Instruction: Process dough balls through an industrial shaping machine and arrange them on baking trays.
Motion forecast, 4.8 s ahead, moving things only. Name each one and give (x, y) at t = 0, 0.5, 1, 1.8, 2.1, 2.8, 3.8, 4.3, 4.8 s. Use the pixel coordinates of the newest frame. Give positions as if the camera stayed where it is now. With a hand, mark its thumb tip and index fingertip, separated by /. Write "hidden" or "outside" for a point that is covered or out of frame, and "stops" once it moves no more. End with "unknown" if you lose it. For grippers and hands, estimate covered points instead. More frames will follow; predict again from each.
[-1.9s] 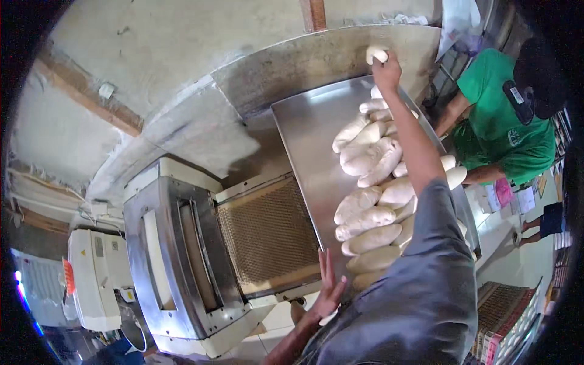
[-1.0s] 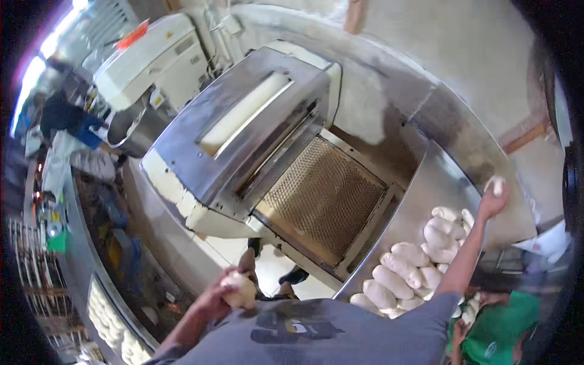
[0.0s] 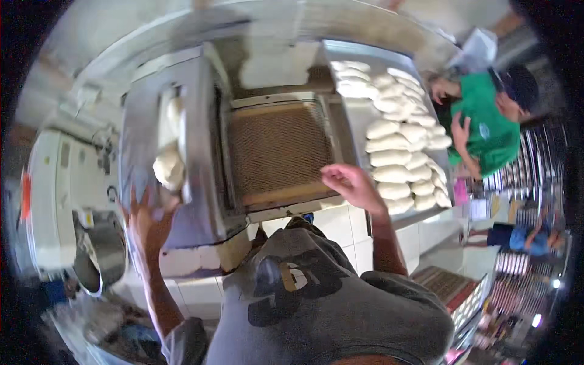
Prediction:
oblong dough piece: (352, 76) (339, 68) (302, 56) (144, 150) (162, 153) hidden hidden hidden hidden
oblong dough piece: (350, 67) (350, 67) (326, 97) (166, 99) (170, 102) hidden hidden hidden hidden
oblong dough piece: (356, 92) (356, 92) (356, 92) (356, 92) (356, 92) (312, 138) (211, 128) (297, 91) (253, 90)
oblong dough piece: (353, 85) (353, 85) (353, 85) (353, 85) (353, 85) (324, 138) (256, 157) (342, 70) (290, 117)
left hand: (164, 192)/(149, 172) (239, 253)/(237, 248) (350, 90)/(305, 59) (155, 137)/(153, 136) (114, 160)/(97, 140) (322, 132)/(313, 129) (162, 85)/(182, 92) (312, 67)/(297, 54) (226, 55)/(239, 67)
right hand: (327, 180)/(323, 170) (355, 62)/(362, 66) (315, 60)/(299, 43) (169, 77)/(180, 71) (250, 72)/(260, 60) (336, 149)/(334, 135) (247, 182)/(243, 176) (342, 77)/(346, 60) (280, 128)/(285, 119)

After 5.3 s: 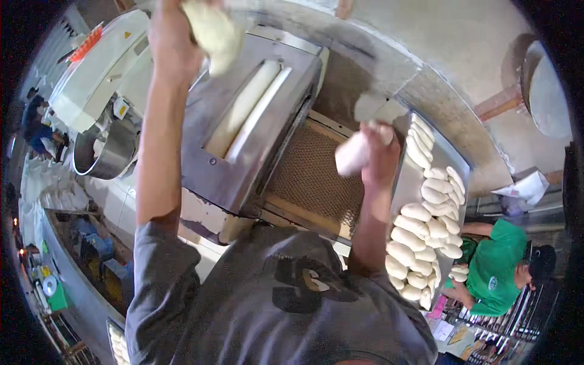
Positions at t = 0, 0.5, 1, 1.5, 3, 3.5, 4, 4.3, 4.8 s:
oblong dough piece: (214, 33) (233, 112) (233, 122) hidden hidden hidden hidden hidden hidden
oblong dough piece: (358, 151) (278, 81) (272, 89) hidden hidden hidden hidden hidden hidden
oblong dough piece: (417, 155) (417, 155) (417, 155) (424, 154) (237, 112) hidden hidden hidden hidden
oblong dough piece: (421, 135) (421, 135) (421, 135) (421, 135) (421, 135) (416, 160) (246, 144) (217, 114) (223, 124)
oblong dough piece: (422, 125) (422, 125) (422, 125) (422, 125) (422, 125) (428, 158) (331, 112) (287, 66) (289, 77)
left hand: outside (231, 72)/(231, 85) (234, 84)/(232, 92) (126, 184)/(128, 168) (224, 106)/(212, 80) (320, 172)/(315, 157) (238, 135)/(241, 126) (216, 104)/(214, 100) (179, 100)/(167, 84)
right hand: (364, 131)/(370, 125) (290, 64)/(295, 63) (279, 72)/(284, 70) (404, 150)/(402, 150) (306, 79)/(317, 69) (416, 169)/(410, 158) (381, 94)/(375, 100) (319, 63)/(308, 65) (341, 79)/(341, 85)

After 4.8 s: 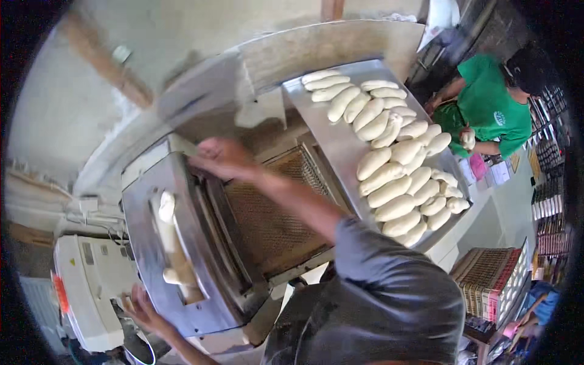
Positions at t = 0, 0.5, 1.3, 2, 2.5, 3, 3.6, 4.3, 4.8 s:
oblong dough piece: (327, 83) (299, 90) (167, 274) (192, 270) hidden hidden hidden hidden hidden
oblong dough piece: (320, 76) (312, 83) (161, 214) (173, 211) hidden hidden hidden hidden hidden
oblong dough piece: (331, 92) (331, 92) (331, 92) (316, 100) (180, 245) (163, 266) hidden hidden hidden
oblong dough piece: (342, 103) (342, 103) (342, 103) (342, 103) (190, 256) (156, 224) (177, 208) hidden hidden
oblong dough piece: (356, 108) (356, 108) (356, 108) (356, 108) (356, 108) (356, 108) (351, 112) (159, 315) (175, 270)
oblong dough piece: (368, 115) (368, 115) (368, 115) (368, 115) (368, 115) (368, 115) (368, 115) (178, 210) (162, 223)
left hand: (141, 298)/(125, 294) (217, 275)/(205, 270) (169, 269)/(158, 266) (180, 283)/(175, 278) (191, 241)/(174, 239) (164, 260)/(151, 256) (196, 263)/(198, 261) (171, 285)/(152, 285) (162, 274)/(158, 272)
right hand: (194, 160)/(204, 155) (303, 95)/(300, 90) (162, 185)/(164, 179) (311, 86)/(316, 83) (184, 222)/(179, 200) (156, 208)/(155, 192) (350, 100)/(356, 97) (206, 149)/(188, 159) (164, 197)/(162, 179)

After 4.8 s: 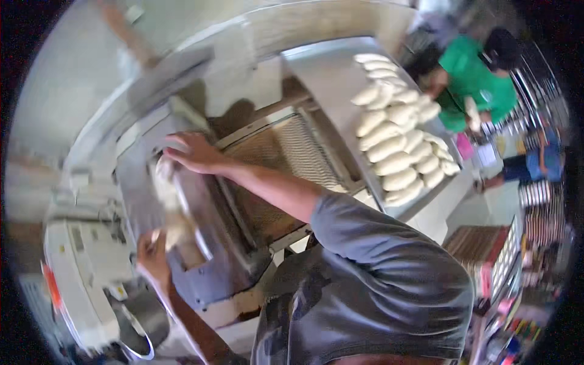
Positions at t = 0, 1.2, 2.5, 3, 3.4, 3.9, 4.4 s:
oblong dough piece: (366, 95) (153, 216) hidden hidden hidden hidden hidden
oblong dough piece: (381, 98) (181, 119) hidden hidden hidden hidden hidden
oblong dough piece: (380, 66) hidden (344, 51) (186, 176) (173, 205) (170, 236) hidden
oblong dough piece: (371, 58) hidden (358, 58) (217, 139) (162, 148) (157, 175) hidden
oblong dough piece: (383, 74) (383, 74) (383, 74) (383, 74) (383, 74) (378, 74) (367, 74)
left hand: (159, 241)/(154, 240) (145, 240)/(129, 244) (259, 216)/(247, 210) (201, 186)/(182, 185) (176, 223)/(160, 216) (128, 323)/(130, 316) (330, 126)/(309, 108)
right hand: (165, 151)/(164, 133) (185, 92)/(180, 97) (350, 51)/(348, 44) (209, 141)/(208, 139) (151, 166)/(150, 153) (374, 70)/(373, 65) (375, 73)/(373, 69)

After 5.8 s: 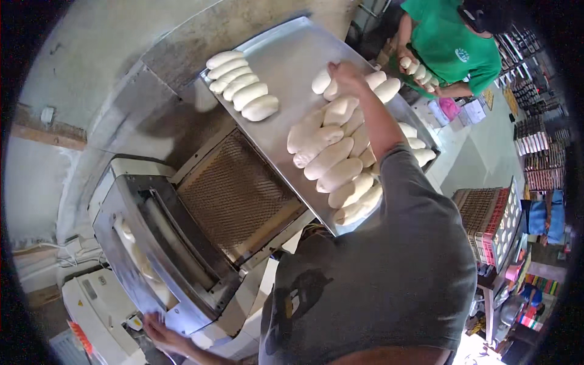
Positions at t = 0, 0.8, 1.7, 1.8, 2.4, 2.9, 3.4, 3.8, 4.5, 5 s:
oblong dough piece: (321, 81) (138, 291) hidden hidden hidden hidden hidden hidden hidden hidden
oblong dough piece: (333, 89) (122, 231) hidden hidden hidden hidden hidden hidden hidden hidden
oblong dough piece: (305, 130) (305, 130) (293, 140) (279, 151) (107, 203) (128, 248) hidden hidden hidden hidden
oblong dough piece: (318, 146) (318, 146) (305, 154) (301, 163) (139, 322) (154, 288) hidden hidden hidden hidden
oblong dough piece: (328, 159) (328, 159) (328, 159) (328, 159) (328, 159) (328, 159) (313, 171) (224, 252) (155, 294) hidden
oblong dough piece: (339, 175) (339, 175) (339, 175) (339, 175) (339, 175) (339, 175) (325, 186) (271, 211) (131, 245) hidden
oblong dough piece: (350, 192) (350, 192) (350, 192) (350, 192) (350, 192) (350, 192) (350, 192) (350, 192) (350, 192) (280, 233)
oblong dough piece: (358, 207) (358, 207) (358, 207) (358, 207) (358, 207) (358, 207) (358, 207) (358, 207) (358, 207) (301, 245)
left hand: (151, 319)/(146, 312) (143, 283)/(136, 281) (233, 217)/(224, 209) (280, 188)/(249, 161) (135, 320)/(125, 319) (134, 327)/(124, 321) (294, 217)/(277, 197) (228, 235)/(225, 231) (129, 319)/(120, 313) (304, 253)/(297, 215)
right hand: (333, 65)/(341, 67) (109, 207)/(110, 198) (290, 135)/(295, 126) (282, 148)/(282, 139) (106, 182)/(115, 171) (229, 179)/(236, 149) (314, 171)/(315, 151) (271, 158)/(260, 162) (241, 193)/(245, 174) (280, 224)/(280, 216)

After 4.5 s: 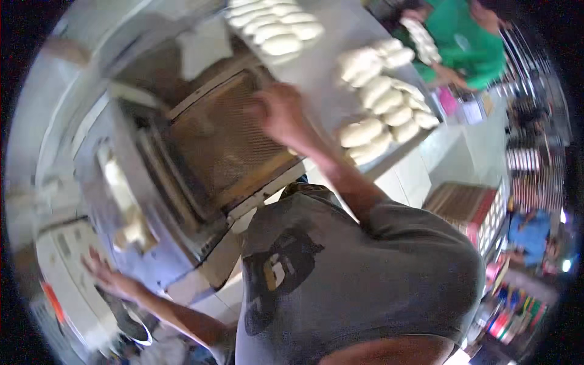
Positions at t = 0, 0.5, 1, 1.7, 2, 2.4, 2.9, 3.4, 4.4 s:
oblong dough piece: (361, 132) (294, 151) (112, 248) (142, 221) hidden hidden hidden hidden hidden
oblong dough piece: (370, 150) (328, 147) (82, 150) (118, 156) hidden hidden hidden hidden hidden
oblong dough piece: (358, 62) (358, 62) (358, 62) (341, 69) (324, 105) (336, 146) (332, 162) (151, 253) hidden
oblong dough piece: hidden hidden hidden hidden (354, 65) (347, 68) (304, 110) (182, 71) hidden
oblong dough piece: hidden hidden hidden hidden (368, 75) (368, 75) (368, 75) (368, 75) (336, 111)
left hand: (97, 263)/(88, 257) (323, 170)/(316, 131) (118, 237)/(105, 240) (185, 171)/(180, 165) (312, 129)/(304, 105) (325, 143)/(316, 120) (330, 176)/(318, 157) (156, 246)/(131, 237) (196, 149)/(202, 138)
right hand: (251, 113)/(257, 97) (300, 133)/(297, 130) (86, 128)/(94, 108) (348, 53)/(360, 52) (315, 104)/(316, 96) (366, 67)/(370, 55) (322, 90)/(319, 69) (179, 62)/(174, 58) (324, 117)/(329, 111)

